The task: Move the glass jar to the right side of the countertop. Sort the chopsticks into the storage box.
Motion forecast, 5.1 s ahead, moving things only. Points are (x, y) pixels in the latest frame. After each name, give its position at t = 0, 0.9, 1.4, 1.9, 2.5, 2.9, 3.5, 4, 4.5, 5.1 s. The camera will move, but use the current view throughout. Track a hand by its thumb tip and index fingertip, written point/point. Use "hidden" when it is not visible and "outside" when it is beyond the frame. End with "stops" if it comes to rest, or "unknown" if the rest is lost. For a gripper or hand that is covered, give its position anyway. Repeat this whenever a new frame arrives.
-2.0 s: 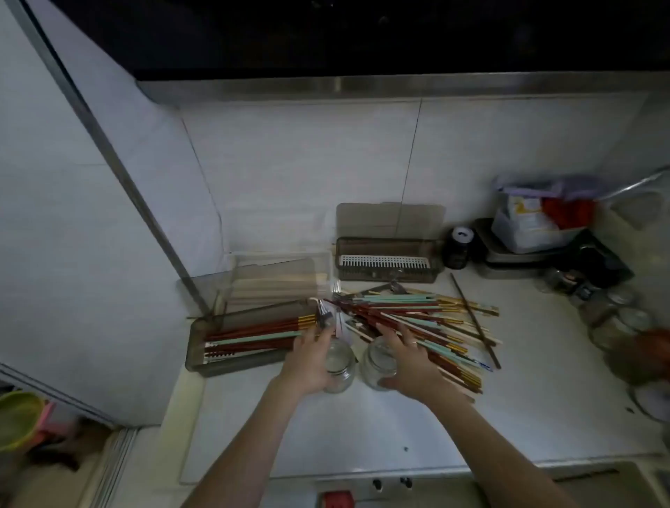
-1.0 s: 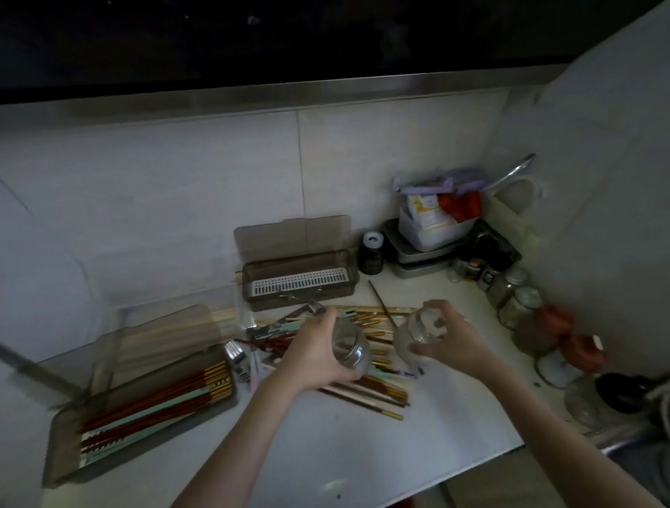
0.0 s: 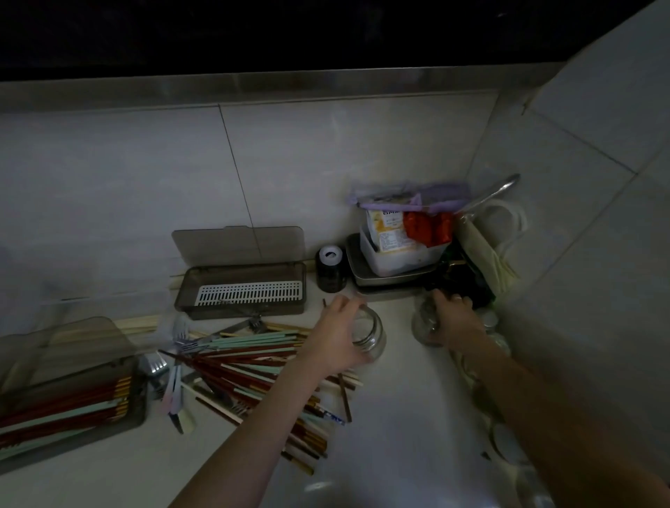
clear glass jar with metal rim: (365, 333) (362, 334) (395, 310) (398, 312) (403, 308) stops
smoky plastic chopstick storage box: (61, 414) (61, 414) (61, 414) (61, 414) (61, 414) (55, 417) (73, 416) (176, 372) (402, 394) (432, 408)
left hand: (374, 358)/(367, 302) (371, 364)/(356, 291) (351, 351)/(353, 316) (310, 373)/(318, 345) (200, 373)/(213, 359) (38, 430)/(46, 415) outside (63, 364)/(74, 358) (313, 356)/(322, 350) (281, 393)/(287, 400)
right hand: (427, 333)/(434, 293) (356, 369)/(355, 295) (394, 330)/(398, 281) (400, 323)/(402, 277) (332, 335)/(316, 296) (138, 420)/(114, 392) (112, 432)/(116, 418) (236, 431)/(228, 423) (455, 507)/(450, 487) (440, 496)/(456, 484)

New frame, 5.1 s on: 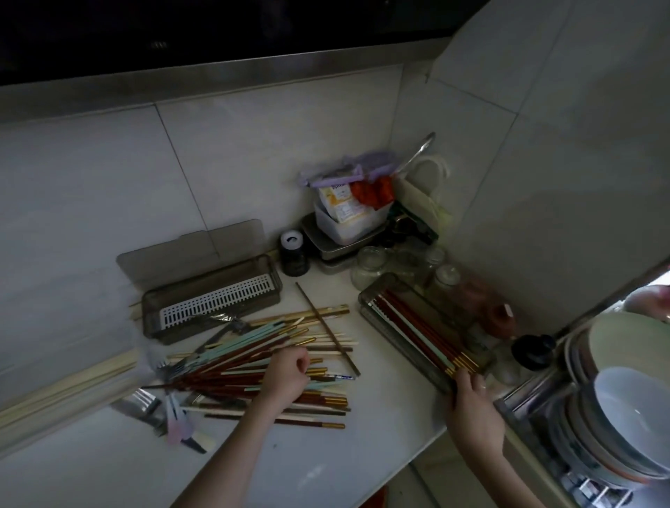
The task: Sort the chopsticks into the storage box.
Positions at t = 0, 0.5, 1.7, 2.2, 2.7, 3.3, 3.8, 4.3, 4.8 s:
red chopstick with gold end: hidden hidden (367, 303) (412, 328) hidden hidden hidden hidden hidden
red chopstick with gold end: hidden hidden hidden hidden (319, 362) (421, 330) (422, 330) hidden hidden
red chopstick with gold end: hidden hidden hidden hidden hidden hidden hidden (292, 366) (424, 333)
left hand: (294, 374)/(304, 375) (268, 388)/(274, 379) (276, 426)/(278, 401) (263, 433)/(280, 397) (276, 393)/(277, 367) (264, 385)/(268, 373) (255, 385)/(266, 365) (277, 395)/(279, 369) (280, 391)/(283, 380)
right hand: (447, 397)/(456, 382) (345, 362)/(350, 344) (409, 333)/(402, 315) (419, 354)/(414, 325) (328, 379)/(314, 361) (414, 332)/(407, 312) (411, 323)/(410, 314) (300, 366)/(291, 357) (441, 355)/(429, 326)

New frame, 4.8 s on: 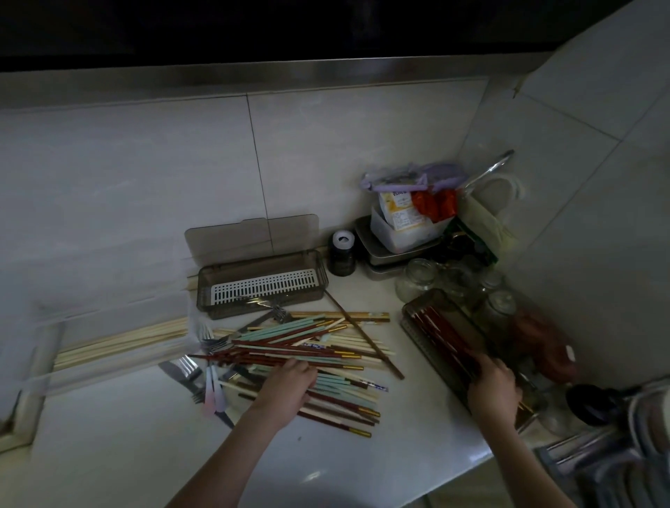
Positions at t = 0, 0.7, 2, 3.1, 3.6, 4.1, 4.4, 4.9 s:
smoky plastic chopstick storage box: (467, 362) (467, 362) (451, 373) stops
mint green chopstick: hidden hidden hidden hidden hidden hidden (330, 372) (364, 348)
mint green chopstick: hidden hidden hidden hidden hidden hidden (328, 375) (358, 353)
left hand: (312, 386)/(316, 375) (325, 361)/(325, 357) (313, 404)/(325, 382) (358, 363)/(359, 356) (331, 367)/(339, 337) (308, 378)/(317, 359) (312, 398)/(325, 374) (360, 355)/(371, 367)
right hand: (484, 386)/(474, 352) (399, 365)/(384, 348) (380, 380)/(380, 352) (371, 365)/(359, 353) (396, 361)/(382, 349) (407, 390)/(389, 365) (378, 394)/(356, 371) (367, 351)/(360, 355)

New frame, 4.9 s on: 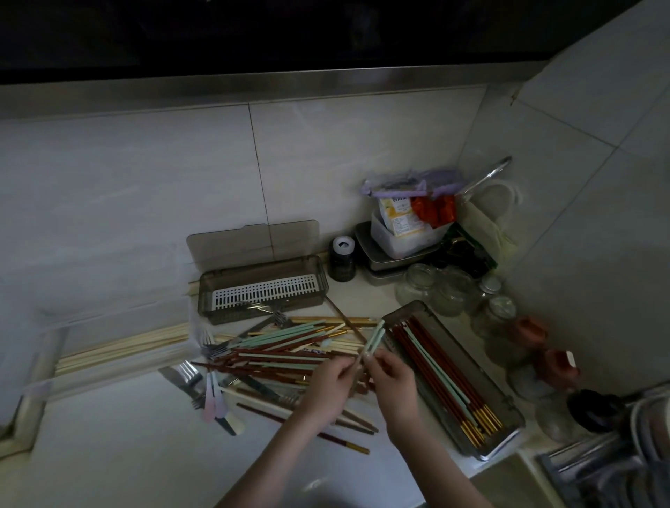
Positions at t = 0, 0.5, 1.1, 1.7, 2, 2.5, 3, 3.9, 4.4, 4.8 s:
mint green chopstick: (364, 353) (440, 369) hidden hidden hidden hidden hidden hidden hidden hidden
mint green chopstick: (358, 358) (347, 363) (442, 360) (439, 368) hidden hidden hidden hidden hidden hidden
mint green chopstick: hidden hidden hidden hidden (282, 364) (323, 323) (433, 348) hidden hidden hidden
red chopstick with gold end: hidden hidden hidden hidden (287, 361) (329, 336) (332, 351) (435, 350) (452, 377) hidden
red chopstick with gold end: hidden hidden hidden hidden (287, 366) (331, 344) (335, 363) (335, 403) (338, 407) (345, 401)
mint green chopstick: hidden hidden hidden hidden (282, 369) (325, 332) (321, 354) (320, 384) (328, 390) (334, 386)
left hand: (360, 361)/(371, 372) (349, 365)/(363, 360) (328, 384)/(333, 381) (309, 369)/(317, 345) (297, 367)/(308, 341) (333, 307)/(343, 307) (326, 324)/(339, 320) (319, 344)/(333, 353) (323, 351)/(340, 359) (344, 362)/(345, 355)
right hand: (366, 357)/(360, 361) (410, 352)/(412, 336) (451, 357)/(446, 330) (429, 384)/(419, 351) (420, 380)/(414, 349) (341, 354)/(341, 336) (432, 351)/(428, 336) (444, 366)/(435, 341) (412, 367)/(411, 350) (396, 356)/(388, 352)

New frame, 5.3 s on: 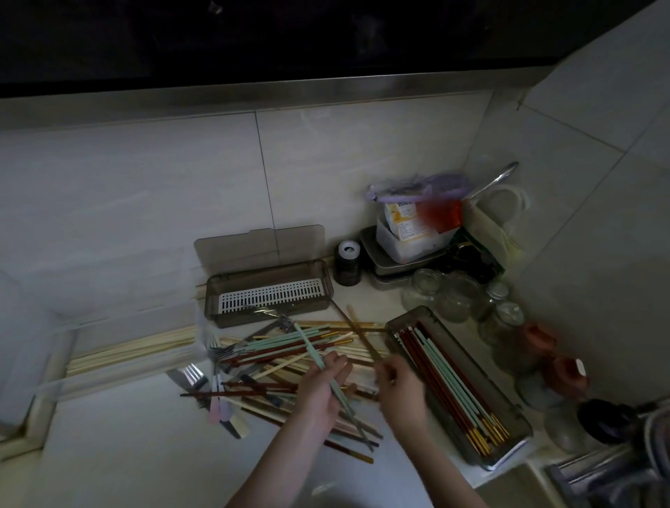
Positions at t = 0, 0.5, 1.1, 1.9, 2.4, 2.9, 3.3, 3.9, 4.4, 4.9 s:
red chopstick with gold end: (379, 361) (465, 395) (466, 392) hidden hidden hidden hidden hidden hidden hidden
mint green chopstick: (333, 385) (342, 389) (330, 370) (440, 361) (450, 373) hidden hidden hidden hidden hidden
mint green chopstick: hidden hidden hidden hidden hidden (277, 344) (304, 343) (446, 337) hidden hidden
red chopstick with gold end: hidden hidden hidden hidden hidden (279, 349) (312, 336) (366, 361) (387, 362) (464, 340)
left hand: (345, 363)/(343, 353) (342, 357)/(353, 353) (340, 364)/(344, 360) (370, 375)/(370, 365) (313, 354)/(314, 344) (287, 356)/(288, 343) (313, 344)/(310, 342) (366, 373)/(367, 379) (384, 370)/(387, 375) (369, 388)/(368, 409)
right hand: (378, 364)/(374, 366) (424, 373)/(419, 350) (443, 364)/(433, 357) (451, 371)/(443, 361) (455, 398)/(438, 371) (447, 388)/(439, 380) (416, 366)/(410, 349) (447, 330)/(433, 329) (384, 363)/(372, 365) (462, 340)/(454, 332)

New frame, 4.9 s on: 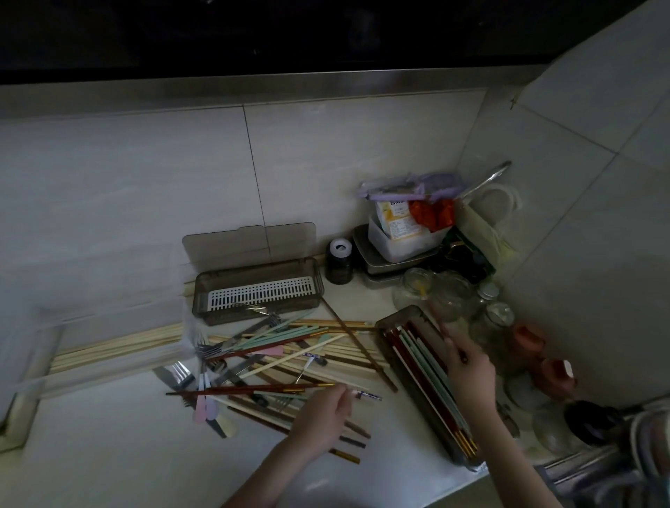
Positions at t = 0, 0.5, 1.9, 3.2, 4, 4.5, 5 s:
red chopstick with gold end: (452, 340) (447, 376) hidden hidden hidden hidden hidden
red chopstick with gold end: (267, 345) (266, 346) (385, 366) hidden hidden hidden hidden
mint green chopstick: (267, 339) (266, 341) (353, 353) (388, 361) hidden hidden hidden
mint green chopstick: (270, 336) (269, 337) (350, 351) (352, 359) (373, 380) (454, 362) (446, 386)
left hand: (355, 388)/(354, 410) (280, 348)/(275, 330) (350, 362)/(358, 374) (352, 368)/(362, 371) (373, 389)/(374, 400) (348, 389)/(353, 395) (265, 357)/(272, 352)
right hand: (450, 341)/(443, 332) (424, 376)/(435, 355) (393, 350)/(376, 358) (385, 357)/(377, 358) (371, 381)/(362, 388) (468, 384)/(458, 369) (446, 400)/(429, 379)

